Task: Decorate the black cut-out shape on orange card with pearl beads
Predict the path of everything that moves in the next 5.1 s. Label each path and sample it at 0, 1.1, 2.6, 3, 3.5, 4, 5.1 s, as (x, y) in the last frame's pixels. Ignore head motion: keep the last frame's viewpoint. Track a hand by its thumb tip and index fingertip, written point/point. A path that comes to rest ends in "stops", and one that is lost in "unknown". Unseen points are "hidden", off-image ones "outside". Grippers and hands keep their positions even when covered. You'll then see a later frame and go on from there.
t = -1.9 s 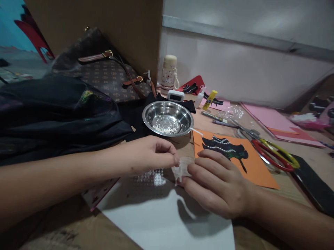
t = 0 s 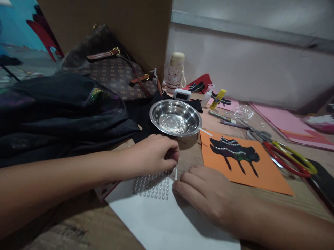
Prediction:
steel bowl of pearl beads: (175, 119) (175, 119) (175, 119) (175, 119) (177, 121) (178, 123) (188, 130)
thin white tape strip: (206, 132) (206, 132) (206, 132) (206, 132) (201, 145) (201, 145) (190, 170)
left hand: (172, 163)/(174, 163) (177, 163)/(178, 161) (179, 162)/(176, 160) (180, 145)/(188, 132) (176, 142)/(186, 129) (177, 123)/(175, 116) (177, 149)/(186, 153)
right hand: (185, 190)/(178, 192) (184, 189)/(174, 193) (211, 212)/(194, 201) (234, 139)/(233, 148) (223, 207)/(218, 209) unknown

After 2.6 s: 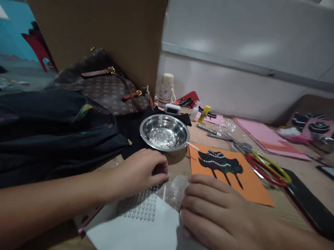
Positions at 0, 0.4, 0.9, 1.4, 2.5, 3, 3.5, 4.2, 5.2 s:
steel bowl of pearl beads: (164, 133) (164, 133) (165, 136) (167, 138) (176, 145) stops
thin white tape strip: (194, 146) (194, 146) (188, 159) (188, 159) (179, 186) (178, 190) stops
left hand: (167, 178)/(165, 176) (168, 161)/(175, 147) (164, 158)/(173, 145) (165, 139)/(164, 131) (165, 165)/(174, 168) (168, 170)/(173, 171) stops
right hand: (193, 233)/(180, 222) (214, 155)/(214, 163) (210, 225)/(205, 228) unknown

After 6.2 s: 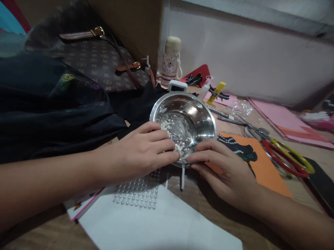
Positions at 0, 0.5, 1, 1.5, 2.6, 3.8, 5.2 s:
thin white tape strip: (183, 176) (183, 177) (184, 176) (184, 177) (182, 174) (181, 154) (182, 155)
left hand: (171, 156)/(177, 157) (172, 156)/(177, 157) (173, 156)/(177, 157) (171, 156)/(177, 157) (171, 156)/(176, 157) (167, 143)/(175, 148) (170, 148)/(175, 145)
right hand: (196, 160)/(187, 162) (196, 160)/(188, 161) (196, 159)/(189, 164) (197, 160)/(188, 162) (199, 160)/(191, 164) (210, 203)/(203, 205) unknown

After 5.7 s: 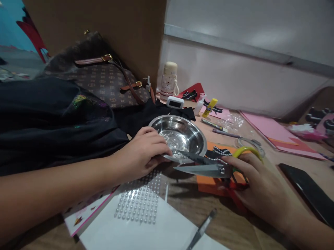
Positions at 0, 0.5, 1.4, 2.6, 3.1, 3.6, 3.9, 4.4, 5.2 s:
red and yellow handled scissors: (222, 169) (215, 170) (214, 171) (216, 178) (215, 180) (211, 181) (242, 151) (268, 135) (252, 142)
left hand: (165, 156)/(170, 158) (169, 157)/(169, 159) (170, 158)/(169, 160) (158, 159)/(175, 158) (179, 176)/(182, 174) (177, 179)/(175, 178) unknown
right hand: (222, 175)/(222, 161) (232, 172)/(218, 161) (229, 172)/(217, 160) (233, 179)/(217, 166) (231, 182)/(217, 167) (226, 186)/(216, 170) (239, 159)/(238, 142) (260, 137)/(263, 133) (248, 144)/(255, 134)

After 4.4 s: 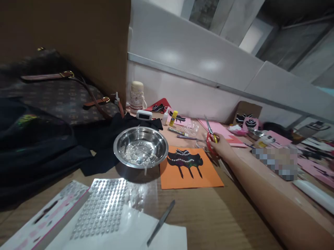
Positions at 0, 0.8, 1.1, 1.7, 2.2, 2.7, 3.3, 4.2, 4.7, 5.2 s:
red and yellow handled scissors: (211, 135) (204, 141) stops
thin white tape strip: (146, 170) (146, 170) (146, 170) (148, 166) (152, 172) (155, 174) (153, 171) (148, 189) (143, 201) (140, 200)
right hand: (208, 137)/(210, 134) (202, 143)/(206, 135) (207, 134)/(209, 135) (160, 167)/(150, 173) (157, 173)/(150, 177) (158, 177)/(152, 176) (159, 178)/(153, 177) (150, 221)/(146, 221) (148, 205)/(144, 202) (144, 202)/(143, 205)

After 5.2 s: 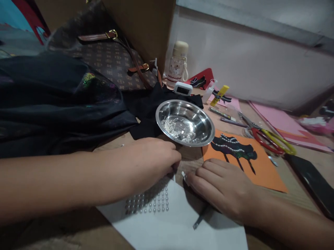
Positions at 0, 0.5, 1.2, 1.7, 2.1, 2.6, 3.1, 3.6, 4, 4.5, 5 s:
metal tweezers: (201, 217) (201, 217) (201, 217) (201, 217) (201, 217) (201, 217) (201, 217) (201, 217) (201, 217) (201, 217) (222, 241)
left hand: (170, 167)/(172, 170) (171, 167)/(176, 169) (173, 169)/(177, 169) (172, 169)/(178, 170) (171, 169)/(179, 171) (170, 168)/(178, 169) (170, 167)/(178, 170) (169, 168)/(179, 169) (170, 167)/(178, 169) (178, 163)/(182, 164) (135, 216)/(173, 167)
right hand: (199, 184)/(189, 183) (197, 178)/(193, 182) (199, 190)/(185, 183) (196, 190)/(183, 184) (193, 188)/(183, 185) (195, 189)/(183, 187) (202, 196)/(192, 198) (202, 220)/(199, 221) (202, 228)/(198, 231) unknown

